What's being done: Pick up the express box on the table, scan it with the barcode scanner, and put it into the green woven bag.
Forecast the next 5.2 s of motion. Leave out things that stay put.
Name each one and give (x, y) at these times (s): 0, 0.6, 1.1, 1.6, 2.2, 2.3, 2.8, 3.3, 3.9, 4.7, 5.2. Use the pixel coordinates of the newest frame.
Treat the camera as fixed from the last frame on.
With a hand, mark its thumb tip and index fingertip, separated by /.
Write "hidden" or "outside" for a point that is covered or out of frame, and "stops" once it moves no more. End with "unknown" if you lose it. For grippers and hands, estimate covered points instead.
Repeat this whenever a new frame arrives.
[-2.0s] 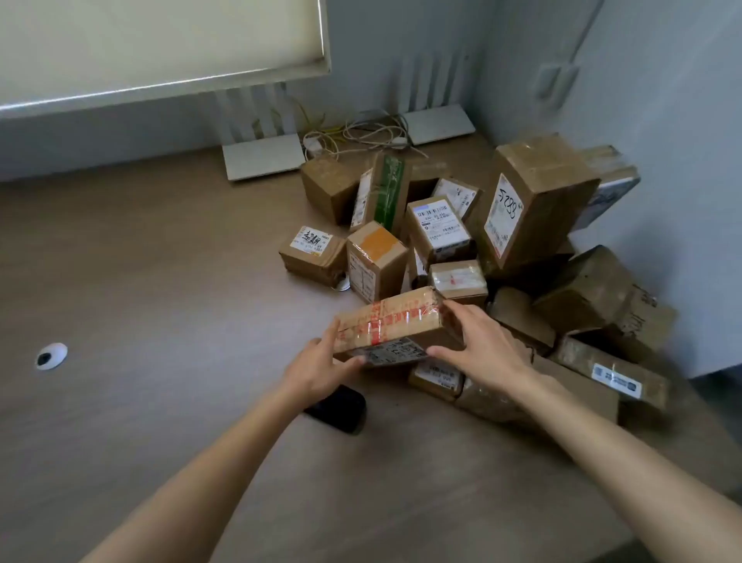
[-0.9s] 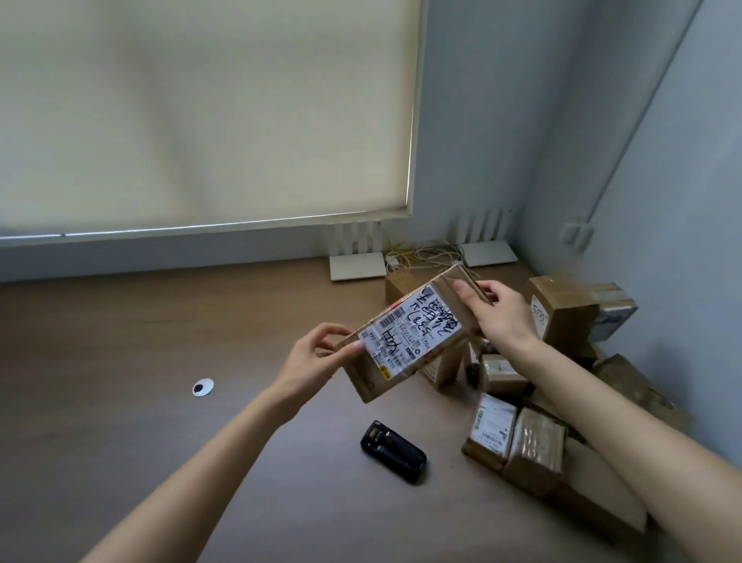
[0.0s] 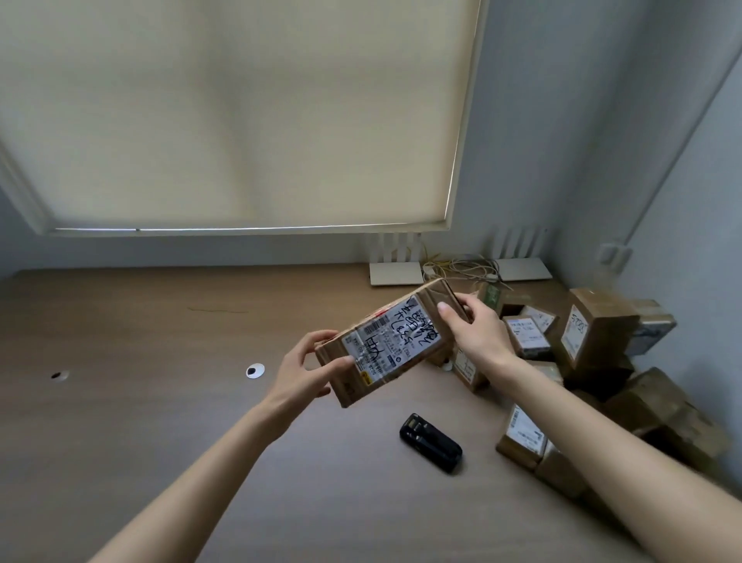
long cardboard box with red-printed tape: (391, 342) (358, 420) (358, 421) (354, 398) (342, 313) (339, 303) (323, 279) (286, 268) (257, 263) (243, 265) (82, 288)
black barcode scanner: (431, 442) (431, 442) (417, 434) (425, 408) (437, 328) (438, 317) (430, 293) (402, 278) (348, 272) (324, 271) (180, 285)
left hand: (352, 360)/(343, 335) (340, 446)/(328, 423) (345, 446)/(329, 425) (340, 421)/(323, 399) (323, 339)/(300, 312) (320, 329)/(297, 301) (300, 306)/(277, 274) (262, 291)/(241, 259) (235, 274)/(206, 244) (219, 278)/(190, 248) (27, 316)/(12, 316)
right hand: (441, 301)/(447, 295) (413, 403)/(414, 403) (409, 455)/(426, 422) (416, 426)/(434, 403) (427, 335)/(444, 313) (427, 325)/(446, 300) (417, 305)/(438, 279) (389, 302)/(408, 257) (334, 294)/(360, 250) (307, 293)/(342, 251) (157, 326)/(186, 274)

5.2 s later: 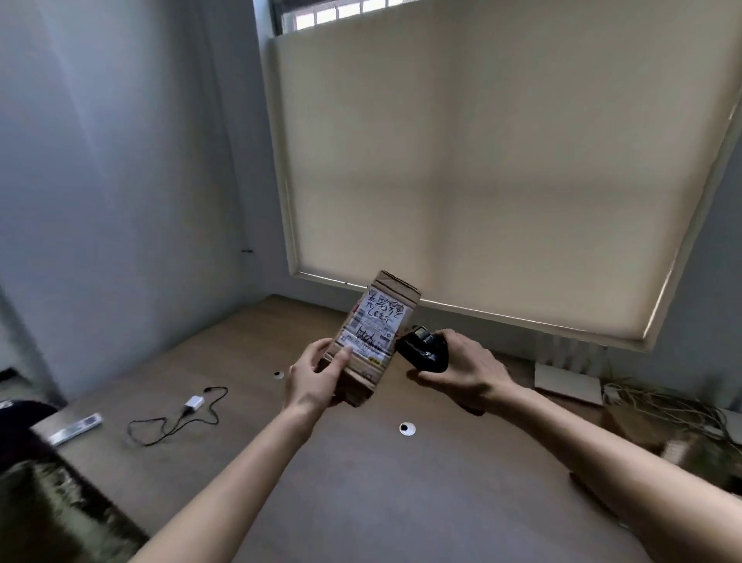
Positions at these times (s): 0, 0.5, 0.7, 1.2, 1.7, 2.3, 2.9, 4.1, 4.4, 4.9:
long cardboard box with red-printed tape: (373, 337) (49, 401) outside outside outside hidden hidden hidden hidden hidden
black barcode scanner: (427, 352) (101, 413) outside outside outside (231, 407) outside outside outside outside
left hand: (352, 347)/(338, 343) (40, 452)/(13, 434) outside outside outside (155, 412)/(156, 404) (604, 461)/(578, 412) outside outside outside
right hand: (410, 375)/(427, 344) (71, 449)/(94, 406) outside outside outside (219, 433)/(240, 399) (723, 561)/outside outside outside outside

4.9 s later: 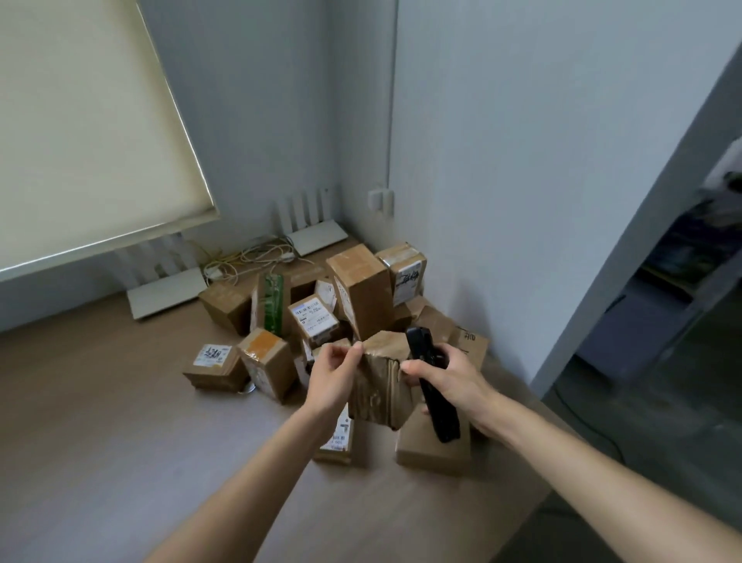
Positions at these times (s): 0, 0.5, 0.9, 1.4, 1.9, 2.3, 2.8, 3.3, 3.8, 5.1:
black barcode scanner: (432, 383) (437, 358) (364, 445) (299, 512) (309, 500) (221, 459) (181, 515) outside hidden hidden
taped cardboard box with blue-and-white label: (383, 381) (362, 316) (247, 365) (153, 412) (146, 424) (59, 481) outside outside hidden hidden
left hand: (360, 341)/(358, 350) (337, 312)/(345, 301) (236, 446)/(216, 384) (94, 498)/(57, 399) (0, 509)/(24, 406) outside outside outside unknown
right hand: (397, 365)/(413, 351) (389, 332)/(415, 317) (275, 421)/(340, 362) (168, 511)/(258, 407) (204, 487)/(238, 424) outside/(238, 408) outside/(235, 407) outside/(178, 465) unknown

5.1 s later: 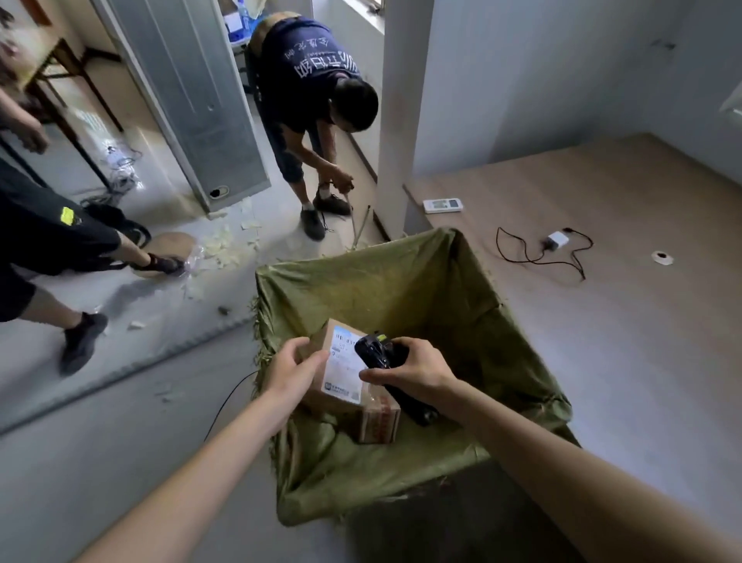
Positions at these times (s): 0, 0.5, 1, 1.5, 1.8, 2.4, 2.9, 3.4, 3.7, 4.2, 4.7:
black barcode scanner: (388, 367) (644, 355) hidden hidden hidden hidden hidden hidden hidden hidden hidden
taped cardboard box with blue-and-white label: (335, 367) (356, 375) stops
left hand: (326, 349)/(314, 340) (498, 294)/(495, 281) unknown
right hand: (358, 377)/(380, 352) (608, 364)/(628, 348) unknown

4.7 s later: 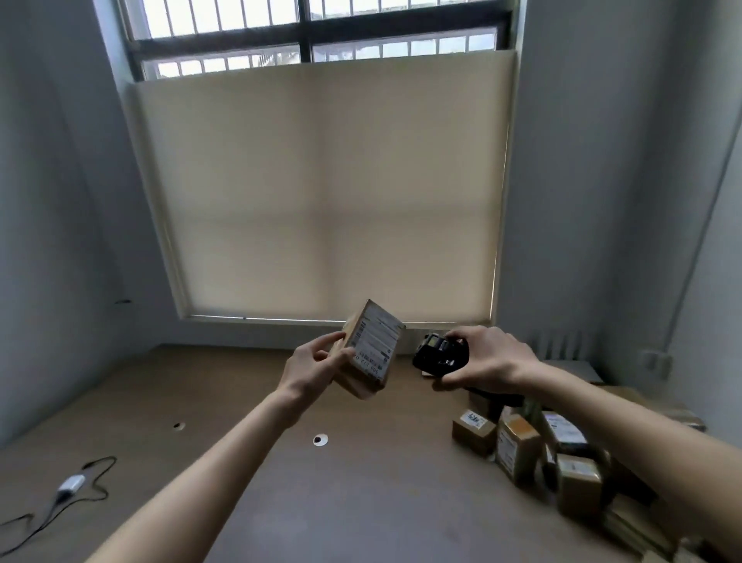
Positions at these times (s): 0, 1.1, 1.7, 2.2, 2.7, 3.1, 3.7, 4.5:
black barcode scanner: (443, 356) (403, 385) (11, 511) outside outside outside outside (150, 404)
small cardboard box with large white label: (370, 347) (325, 383) outside outside outside outside outside hidden
left hand: (353, 349)/(348, 332) (311, 392)/(298, 374) outside outside outside outside outside (89, 413)/(95, 397)
right hand: (430, 384)/(439, 341) (375, 413)/(391, 377) outside outside outside outside outside (113, 425)/(153, 395)

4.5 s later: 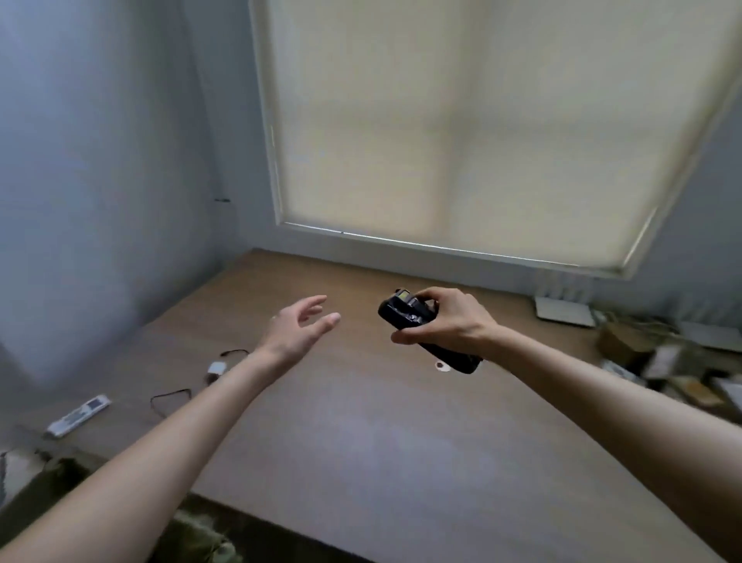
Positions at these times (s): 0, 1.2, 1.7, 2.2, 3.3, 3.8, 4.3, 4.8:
black barcode scanner: (417, 319) outside outside outside outside outside outside outside
left hand: (339, 318)/(328, 301) outside outside outside outside outside outside outside
right hand: (392, 338)/(405, 309) outside outside outside outside outside outside outside

